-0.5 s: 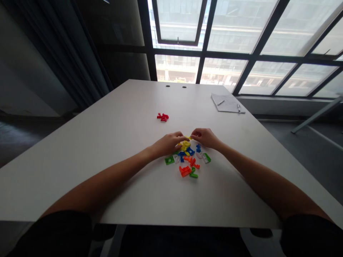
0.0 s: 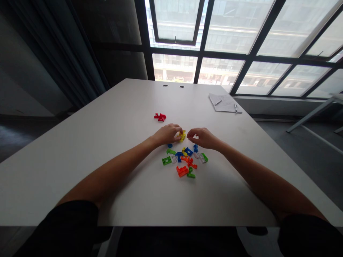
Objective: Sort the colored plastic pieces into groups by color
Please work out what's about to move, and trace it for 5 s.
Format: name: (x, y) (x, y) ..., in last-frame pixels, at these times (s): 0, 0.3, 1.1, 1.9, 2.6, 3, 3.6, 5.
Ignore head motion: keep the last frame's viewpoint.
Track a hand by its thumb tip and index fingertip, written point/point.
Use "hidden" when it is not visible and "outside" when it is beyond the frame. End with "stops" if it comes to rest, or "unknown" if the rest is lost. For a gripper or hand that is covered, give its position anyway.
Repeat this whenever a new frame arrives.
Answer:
yellow plastic pieces: (182, 136) (180, 127) (178, 124) (180, 118) stops
blue plastic pieces: (188, 151) (188, 151) (188, 151) (188, 151) (188, 151) (188, 153) (184, 148) (197, 122)
left hand: (181, 138)/(182, 135) (179, 128)/(179, 126) (169, 124)/(171, 123) (163, 139)/(166, 138) (173, 144)/(174, 143) (175, 148)/(177, 141) (177, 148)/(180, 141) (176, 145)/(179, 139)
right hand: (190, 139)/(187, 140) (191, 149)/(189, 150) (180, 135)/(181, 134) (180, 120)/(178, 116) (193, 144)/(189, 144) (187, 152)/(184, 148) (180, 154)/(179, 144) (197, 123)/(196, 121)

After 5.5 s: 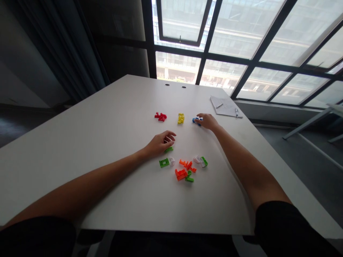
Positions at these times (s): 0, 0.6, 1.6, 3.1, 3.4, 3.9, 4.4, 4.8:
green plastic pieces: (165, 163) (165, 163) (165, 163) (168, 151) (169, 151) (169, 151) (169, 151) (175, 147)
left hand: (175, 143)/(175, 137) (167, 140)/(167, 140) (167, 143)/(169, 144) (166, 146)/(168, 137) (167, 148)/(168, 142) (168, 150)/(172, 140) (167, 161)/(173, 140) (171, 150)/(174, 138)
right hand: (195, 120)/(197, 116) (199, 122)/(202, 115) (199, 147)/(196, 146) (193, 150)/(188, 143) (193, 149)/(187, 135) (192, 173)/(188, 175) (193, 161)/(192, 159) (192, 151)/(190, 150)

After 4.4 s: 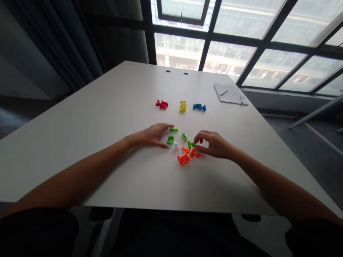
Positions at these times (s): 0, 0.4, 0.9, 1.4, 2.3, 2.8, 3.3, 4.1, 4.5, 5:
green plastic pieces: (171, 138) (177, 133) (176, 135) (174, 133) (158, 119) stops
white plastic pieces: (201, 148) (201, 148) (201, 148) (201, 148) (201, 148) (201, 148) (204, 145) (201, 137) (199, 136) (198, 136)
left hand: (170, 148)/(175, 127) (174, 138)/(176, 126) (173, 136)/(175, 124) (177, 137)/(177, 121) (161, 122)/(165, 115) (162, 123)/(169, 119) (176, 155)/(179, 148) (175, 140)/(181, 131) (178, 141)/(185, 130) (178, 140)/(189, 132)
right hand: (195, 147)/(195, 146) (195, 138)/(193, 137) (191, 144)/(184, 141) (193, 140)/(187, 136) (199, 135)/(194, 135) (199, 142)/(195, 141) (202, 149)/(199, 146) (200, 141)/(196, 137) (211, 148)/(203, 133) (199, 136)/(198, 129)

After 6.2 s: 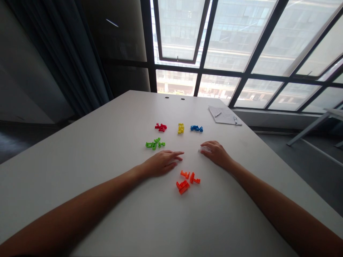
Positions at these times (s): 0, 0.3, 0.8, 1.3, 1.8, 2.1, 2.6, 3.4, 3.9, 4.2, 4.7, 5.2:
orange plastic pieces: (187, 181) (187, 181) (187, 181) (183, 171) (177, 146) (179, 143) (182, 145) stops
left hand: (176, 163)/(185, 154) (174, 163)/(180, 161) (172, 161)/(176, 162) (170, 161)/(173, 163) (166, 164)/(170, 167) (167, 163)/(171, 166) stops
right hand: (201, 150)/(200, 147) (202, 150)/(201, 143) (187, 188)/(183, 166) (183, 176)/(181, 171) (176, 149)/(179, 147) (177, 146)/(180, 141) (193, 160)/(199, 167) (192, 156)/(190, 150) (205, 167)/(206, 170) (217, 145)/(214, 143) (211, 152)/(207, 144) (207, 151)/(205, 138)

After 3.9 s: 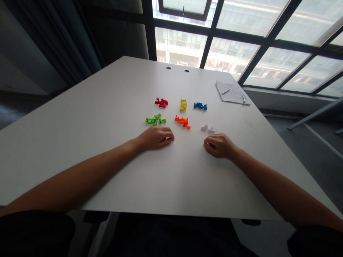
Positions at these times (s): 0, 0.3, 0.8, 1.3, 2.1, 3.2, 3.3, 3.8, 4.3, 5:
left hand: (169, 139)/(172, 142) (169, 139)/(172, 142) (169, 139)/(172, 142) (169, 139)/(172, 141) (169, 140)/(172, 142) (169, 139)/(172, 142) (169, 139)/(172, 142) (169, 141)/(172, 144) (169, 140)/(169, 144) (140, 111)/(145, 113)
right hand: (205, 145)/(206, 147) (220, 124)/(217, 122) (213, 131)/(209, 122) (209, 130)/(208, 116) (219, 128)/(212, 121) (217, 128)/(210, 123) (217, 128)/(210, 123) (217, 128)/(210, 121) (221, 126)/(216, 118) (230, 123)/(224, 122)

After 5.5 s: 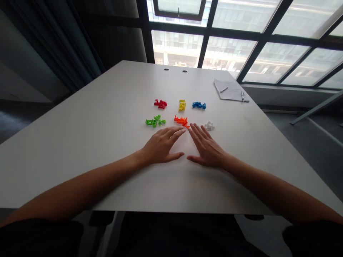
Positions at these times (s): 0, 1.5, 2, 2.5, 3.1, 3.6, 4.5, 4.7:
red plastic pieces: (161, 104) (161, 104) (161, 104) (169, 102) (181, 107) (179, 113) (184, 110) (184, 110)
yellow plastic pieces: (182, 105) (182, 105) (182, 105) (182, 105) (181, 114) (174, 119) (181, 115) (181, 115)
blue plastic pieces: (199, 106) (199, 106) (199, 106) (198, 105) (189, 109) (187, 118) stops
green plastic pieces: (155, 121) (155, 121) (155, 121) (162, 118) (162, 120) (167, 118) hidden hidden
white plastic pieces: (209, 126) (209, 126) (209, 126) (209, 126) (209, 126) (202, 122) (191, 132) (191, 132)
left hand: (184, 154)/(187, 133) (177, 144)/(178, 141) (166, 129)/(159, 102) (173, 104)/(170, 96) (187, 110)/(186, 107) (174, 130)/(174, 109) (183, 130)/(182, 109) (180, 126)/(182, 108)
right hand: (186, 160)/(186, 129) (188, 151)/(183, 141) (204, 123)/(211, 109) (198, 104)/(200, 99) (186, 111)/(183, 103) (198, 131)/(201, 113) (185, 102)/(184, 101) (192, 108)/(189, 110)

